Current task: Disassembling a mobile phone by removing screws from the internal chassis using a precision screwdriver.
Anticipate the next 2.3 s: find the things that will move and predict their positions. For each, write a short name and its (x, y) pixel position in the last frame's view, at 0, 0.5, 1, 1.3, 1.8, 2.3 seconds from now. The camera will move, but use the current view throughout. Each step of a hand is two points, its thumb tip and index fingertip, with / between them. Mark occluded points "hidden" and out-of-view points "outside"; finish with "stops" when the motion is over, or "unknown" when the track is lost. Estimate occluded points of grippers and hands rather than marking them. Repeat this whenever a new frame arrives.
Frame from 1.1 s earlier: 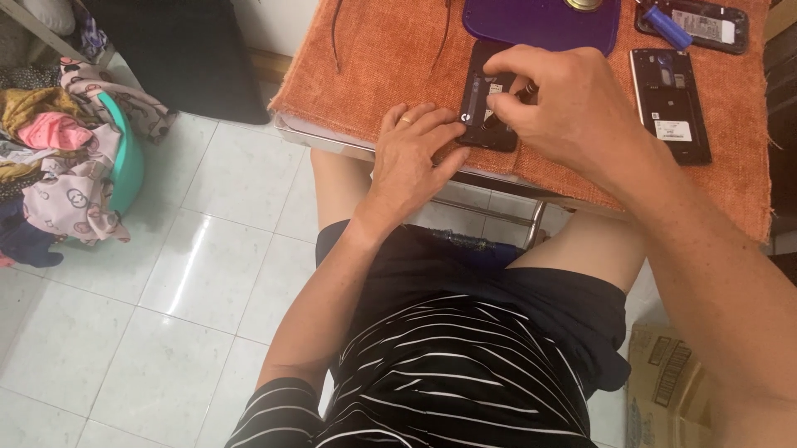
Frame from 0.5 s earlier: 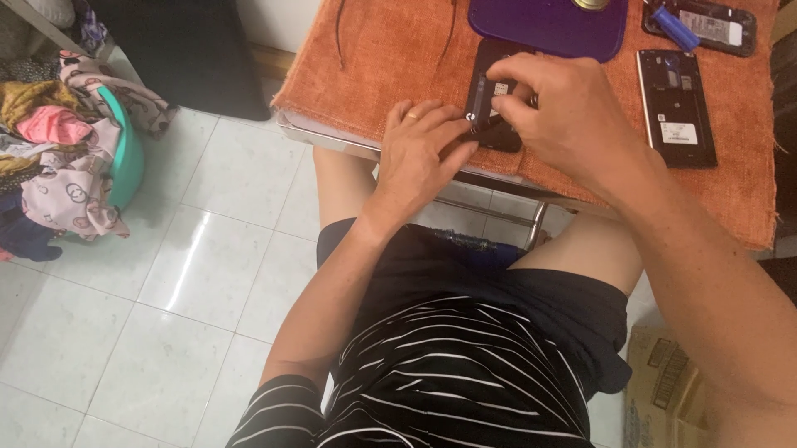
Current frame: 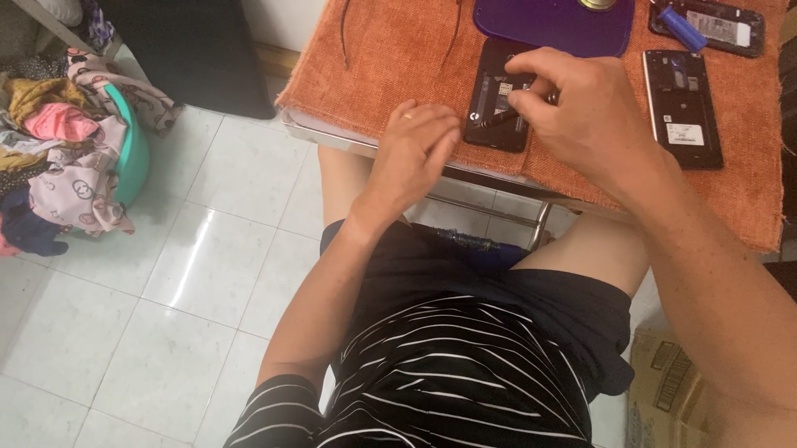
black precision screwdriver: (514, 112) (518, 114) (517, 109) (550, 86) (609, 155) (607, 172)
left hand: (458, 134)/(462, 123) (444, 133)/(452, 124) (466, 132)/(467, 120) (465, 98)/(464, 101) outside outside
right hand: (515, 96)/(506, 74) (522, 93)/(515, 74) (518, 89)/(513, 67) (566, 61)/(563, 41) (643, 125)/(645, 116) (634, 148)/(643, 136)

